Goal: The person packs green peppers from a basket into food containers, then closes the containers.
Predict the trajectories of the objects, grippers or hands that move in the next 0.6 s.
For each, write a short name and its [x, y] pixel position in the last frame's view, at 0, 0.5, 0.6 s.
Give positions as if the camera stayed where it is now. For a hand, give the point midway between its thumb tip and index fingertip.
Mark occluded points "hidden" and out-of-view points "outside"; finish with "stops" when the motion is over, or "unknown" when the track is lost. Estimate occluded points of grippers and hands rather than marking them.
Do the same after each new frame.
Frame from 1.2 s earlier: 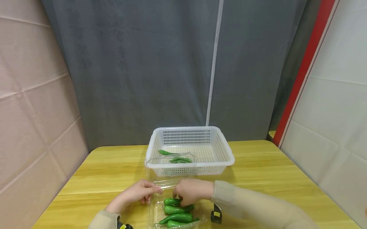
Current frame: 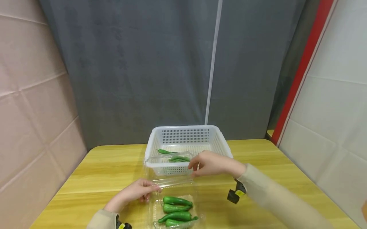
right hand: [190, 175] [201, 149] [200, 147]

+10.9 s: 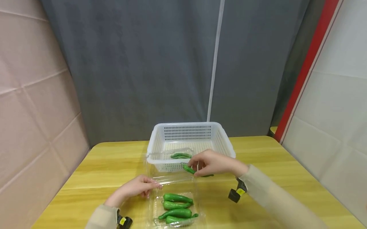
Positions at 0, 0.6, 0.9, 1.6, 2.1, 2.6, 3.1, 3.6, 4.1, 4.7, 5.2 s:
green pepper: [196, 172] [187, 185] [181, 190] [176, 199] [177, 197] stops
right hand: [191, 174] [182, 186] [178, 194] [172, 203] [173, 206] [173, 207] [173, 206] [173, 206] [174, 204] [197, 167] [200, 143]

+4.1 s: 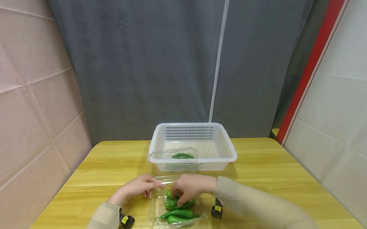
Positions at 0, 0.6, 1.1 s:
right hand: [175, 204] [198, 167] [201, 144]

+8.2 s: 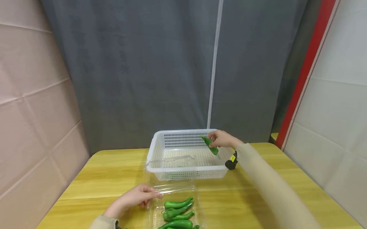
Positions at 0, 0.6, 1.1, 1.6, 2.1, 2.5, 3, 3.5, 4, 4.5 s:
green pepper: [210, 145] [213, 145] [215, 146] [214, 147] [214, 146] [214, 148] [210, 152] [206, 156] [200, 163] [194, 169]
right hand: [208, 144] [213, 143] [216, 144] [214, 145] [214, 144] [215, 146] [211, 150] [206, 153] [197, 160] [191, 167]

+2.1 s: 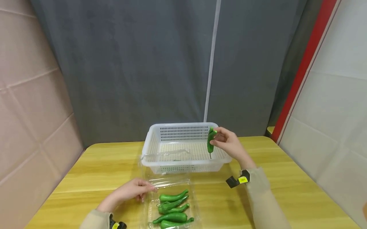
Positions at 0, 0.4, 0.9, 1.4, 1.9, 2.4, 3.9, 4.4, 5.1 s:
green pepper: [211, 141] [211, 143] [207, 147] [203, 151] [196, 157] [191, 163] [180, 179] [177, 183] [175, 188]
right hand: [211, 139] [211, 141] [207, 144] [202, 148] [194, 155] [188, 162] [175, 178] [173, 183] [172, 190]

